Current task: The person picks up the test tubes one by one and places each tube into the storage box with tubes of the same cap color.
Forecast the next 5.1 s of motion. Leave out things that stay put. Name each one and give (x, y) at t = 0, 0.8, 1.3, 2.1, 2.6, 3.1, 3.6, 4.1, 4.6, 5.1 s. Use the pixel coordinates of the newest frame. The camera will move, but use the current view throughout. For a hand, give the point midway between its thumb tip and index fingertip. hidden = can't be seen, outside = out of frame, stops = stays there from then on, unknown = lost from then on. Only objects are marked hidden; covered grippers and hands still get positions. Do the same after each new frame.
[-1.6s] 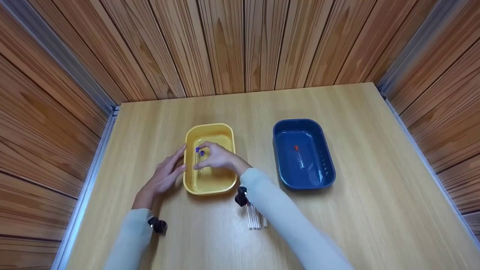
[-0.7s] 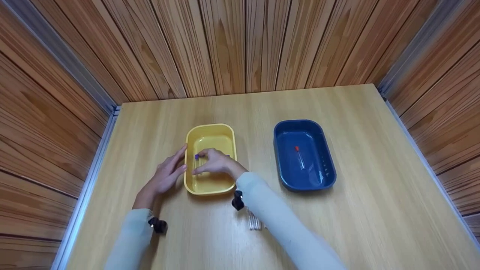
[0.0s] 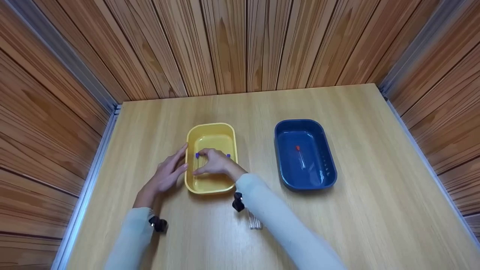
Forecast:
right hand: (199, 164) (200, 165) (200, 164) (201, 164) (206, 166) (207, 167) (214, 172) (224, 179) (240, 186) (247, 194)

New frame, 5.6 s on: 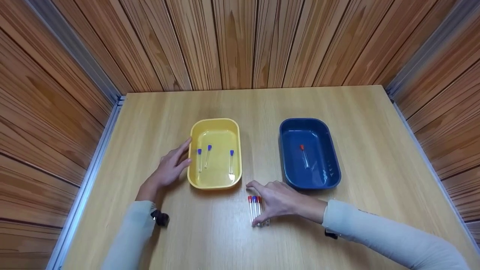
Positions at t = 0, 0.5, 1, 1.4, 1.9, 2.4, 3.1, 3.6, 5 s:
clear test tube with blue cap: (255, 211) (255, 211) (255, 210) (255, 207) (256, 206) (257, 201) (254, 193) (252, 189) (246, 166)
right hand: (252, 205) (256, 212) (257, 212) (257, 209) (257, 208) (258, 202) (255, 195) (252, 190) (248, 167)

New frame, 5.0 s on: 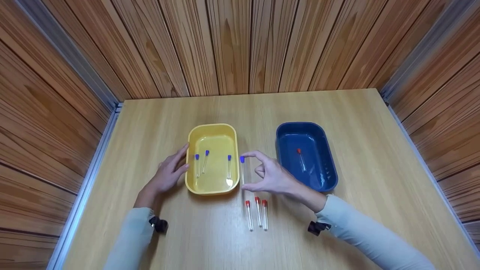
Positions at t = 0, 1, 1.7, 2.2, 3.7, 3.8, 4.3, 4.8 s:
clear test tube with blue cap: (243, 171) (233, 160) (225, 154) (220, 150) (214, 144) (213, 144) (206, 145) (202, 145)
right hand: (245, 171) (234, 161) (227, 156) (223, 151) (217, 145) (216, 145) (209, 146) (205, 146)

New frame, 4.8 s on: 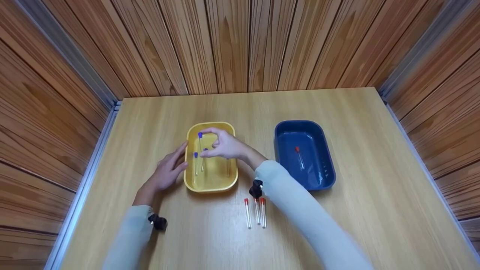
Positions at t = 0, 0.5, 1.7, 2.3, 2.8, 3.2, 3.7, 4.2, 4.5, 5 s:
clear test tube with blue cap: (201, 143) (199, 144) (200, 149) (200, 153) (201, 156) stops
right hand: (204, 145) (202, 144) (202, 150) (202, 155) (202, 160) (202, 162) (203, 159) stops

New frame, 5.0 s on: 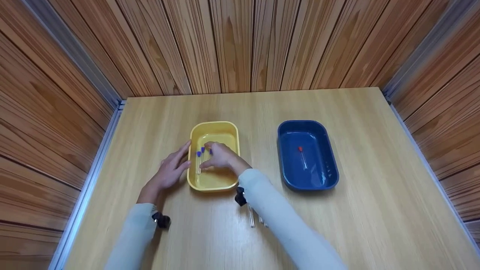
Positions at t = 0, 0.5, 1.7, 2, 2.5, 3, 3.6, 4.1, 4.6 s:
right hand: (206, 156) (207, 152) (207, 156) (212, 154) (217, 156) (223, 154) (234, 149) (249, 144) (266, 139)

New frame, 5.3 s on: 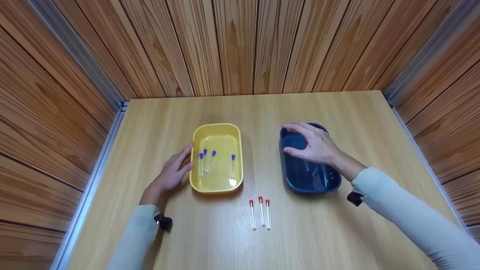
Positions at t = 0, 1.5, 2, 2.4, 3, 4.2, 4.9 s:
right hand: (287, 139) (328, 128) (332, 138) (333, 142) (335, 146) stops

